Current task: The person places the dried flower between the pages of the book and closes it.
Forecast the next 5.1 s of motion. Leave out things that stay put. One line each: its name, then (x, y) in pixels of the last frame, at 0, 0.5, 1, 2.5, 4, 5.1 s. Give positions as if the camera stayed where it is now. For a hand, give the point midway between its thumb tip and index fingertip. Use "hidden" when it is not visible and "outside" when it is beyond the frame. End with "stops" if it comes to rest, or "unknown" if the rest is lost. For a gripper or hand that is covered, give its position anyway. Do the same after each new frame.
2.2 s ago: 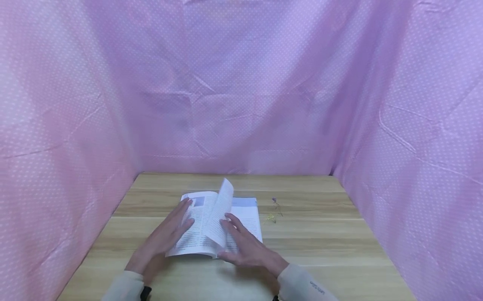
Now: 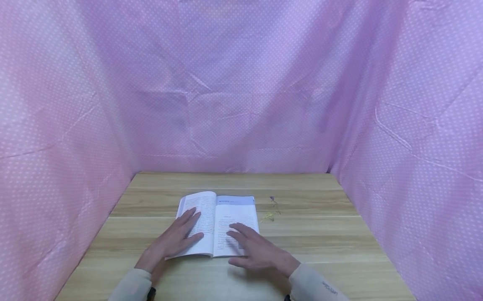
right hand: (226, 248) (261, 227) (277, 214) (281, 214) stops

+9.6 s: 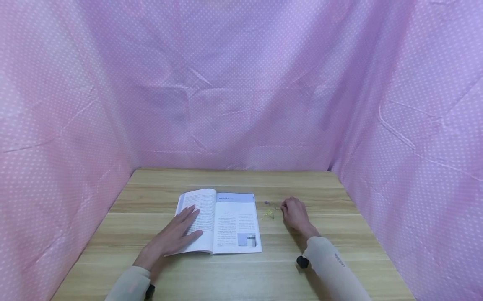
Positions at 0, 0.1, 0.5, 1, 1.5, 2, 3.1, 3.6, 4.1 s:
purple dried flower: (272, 204) (273, 204) (274, 203) (275, 199) (257, 202) (236, 208) (229, 219) stops
right hand: (282, 210) (282, 211) (285, 214) (285, 212) (267, 216) (245, 221) (243, 219) (247, 215) (249, 234)

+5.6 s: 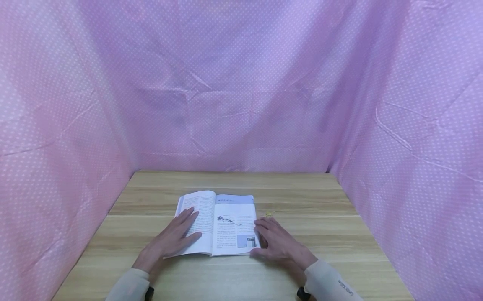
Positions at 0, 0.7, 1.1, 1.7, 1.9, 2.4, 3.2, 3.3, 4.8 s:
right hand: (251, 243) (251, 244) (249, 242) (249, 239) (249, 236) (247, 231) (225, 228) (223, 229) (206, 247)

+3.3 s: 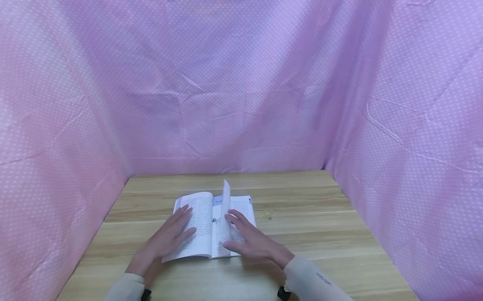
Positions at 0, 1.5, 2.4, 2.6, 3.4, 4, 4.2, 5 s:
right hand: (221, 231) (205, 250) (242, 236) (257, 227) (270, 223) (268, 222) (268, 221) (272, 220)

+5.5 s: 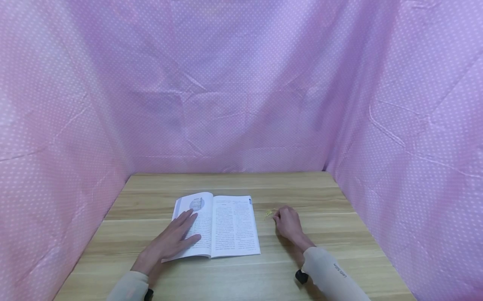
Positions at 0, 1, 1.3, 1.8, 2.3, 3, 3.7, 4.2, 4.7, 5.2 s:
yellow dried flower: (269, 213) (267, 215) (267, 217) (268, 218) (267, 219) (267, 219) (267, 217) (261, 212) (235, 217) (230, 218)
right hand: (274, 221) (274, 221) (274, 221) (273, 220) (273, 220) (273, 221) (274, 223) (267, 218) (240, 220) (235, 220)

